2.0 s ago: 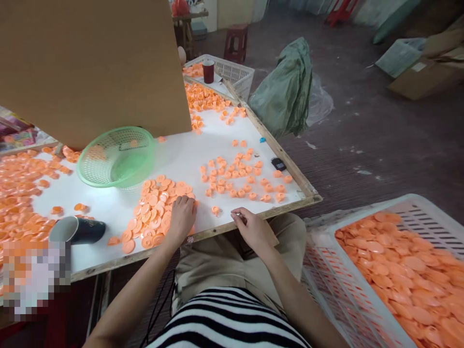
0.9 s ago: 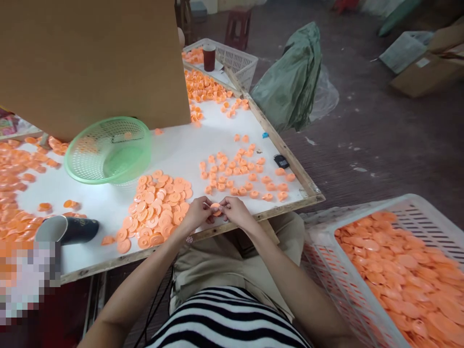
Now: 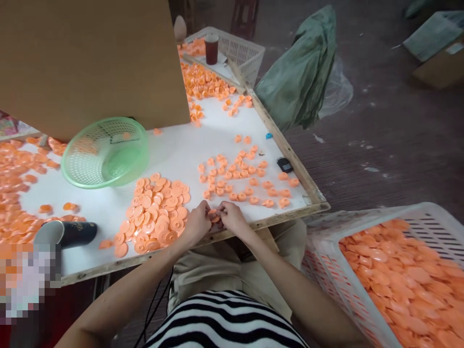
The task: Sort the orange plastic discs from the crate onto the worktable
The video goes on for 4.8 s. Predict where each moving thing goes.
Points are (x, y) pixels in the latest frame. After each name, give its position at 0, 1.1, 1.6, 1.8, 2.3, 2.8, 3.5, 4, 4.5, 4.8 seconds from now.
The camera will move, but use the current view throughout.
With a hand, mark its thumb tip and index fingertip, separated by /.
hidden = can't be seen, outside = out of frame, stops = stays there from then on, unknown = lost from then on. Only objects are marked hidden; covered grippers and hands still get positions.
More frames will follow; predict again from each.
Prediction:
small orange plastic piece: hidden (221, 209) (211, 216) (214, 212) (211, 213) (213, 218) (294, 211) hidden hidden hidden
left hand: (213, 215)/(212, 214) (182, 218)/(182, 208) (196, 215)/(202, 212) (210, 219)/(214, 215) (212, 214)/(210, 216) (215, 216)/(211, 215) (210, 215)/(208, 211) (180, 195)/(179, 187) (181, 206)/(189, 202) (197, 216)/(209, 209)
right hand: (216, 213)/(216, 215) (223, 213)/(214, 203) (214, 210)/(212, 212) (215, 211)/(215, 209) (214, 215)/(213, 215) (212, 216)/(213, 216) (303, 219)/(306, 215) (293, 223)/(291, 219) (210, 213)/(200, 208) (209, 209)/(208, 209)

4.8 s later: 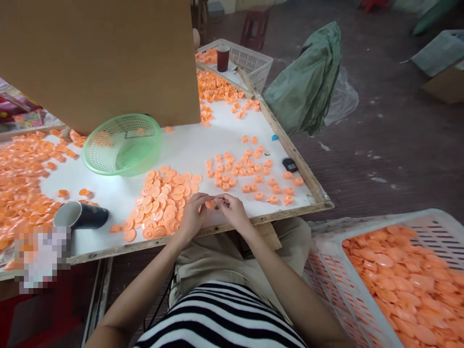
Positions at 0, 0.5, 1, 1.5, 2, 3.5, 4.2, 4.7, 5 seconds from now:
left hand: (203, 205)/(215, 199) (207, 201)/(209, 202) (211, 200)/(209, 202) (212, 202)/(209, 201) (217, 200)/(209, 201) (195, 179)/(198, 181) (214, 203)/(213, 203) (219, 203)/(215, 203) (219, 206)/(213, 202)
right hand: (215, 200)/(213, 200) (212, 202)/(213, 203) (212, 201)/(215, 203) (214, 201)/(217, 203) (214, 201)/(216, 203) (275, 204)/(271, 201) (220, 204)/(218, 202) stops

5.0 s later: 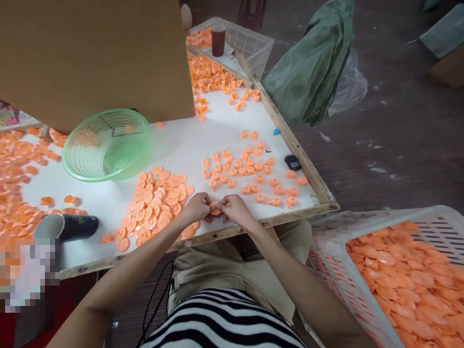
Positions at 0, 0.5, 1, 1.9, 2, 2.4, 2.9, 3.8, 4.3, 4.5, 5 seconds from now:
orange plastic disc: hidden hidden hidden (213, 215) (213, 217) (213, 222) (218, 206) (218, 208) (218, 208) (221, 207) hidden
left hand: (217, 210)/(211, 206) (216, 204)/(212, 203) (182, 197)/(178, 192) (213, 208)/(212, 211) (212, 210)/(212, 212) (212, 218)/(212, 221) (216, 206)/(215, 210) (220, 210)/(217, 209) (222, 209)/(216, 207) (222, 206)/(218, 208) (221, 206)/(226, 198)
right hand: (216, 206)/(218, 209) (218, 202)/(219, 203) (436, 246)/(423, 255) (220, 211)/(217, 207) (216, 214)/(214, 212) (216, 220)/(216, 222) (221, 208)/(221, 209) (217, 210)/(221, 210) (217, 209)/(221, 208) (223, 207)/(227, 209) (385, 251)/(381, 251)

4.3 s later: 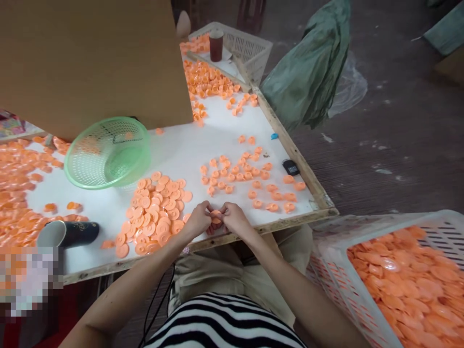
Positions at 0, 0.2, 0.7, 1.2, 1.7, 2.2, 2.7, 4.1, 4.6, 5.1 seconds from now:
left hand: (220, 215)/(214, 214) (220, 213)/(216, 214) (219, 213)/(223, 204) (171, 202)/(171, 199) (205, 217)/(205, 219) (207, 215)/(209, 218) (214, 217)/(209, 216) (213, 224)/(209, 218) (218, 217)/(210, 216) (215, 217)/(212, 216)
right hand: (216, 215)/(219, 215) (221, 214)/(225, 215) (386, 261)/(381, 260) (224, 217)/(220, 208) (213, 216)/(210, 214) (211, 215)/(213, 219) (211, 216)/(215, 218) (213, 225)/(216, 220) (207, 217)/(215, 218) (212, 217)/(215, 217)

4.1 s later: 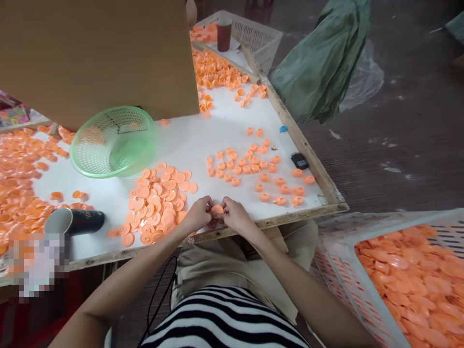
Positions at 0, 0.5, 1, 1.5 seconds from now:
orange plastic disc: (217, 210) (218, 208) (218, 210) (227, 214)
left hand: (218, 215)/(214, 209) (223, 207)/(215, 207) (221, 208)/(217, 207) (230, 205)/(223, 208)
right hand: (218, 216)/(221, 211) (213, 208)/(221, 209) (217, 208)/(220, 208) (228, 206)/(229, 211)

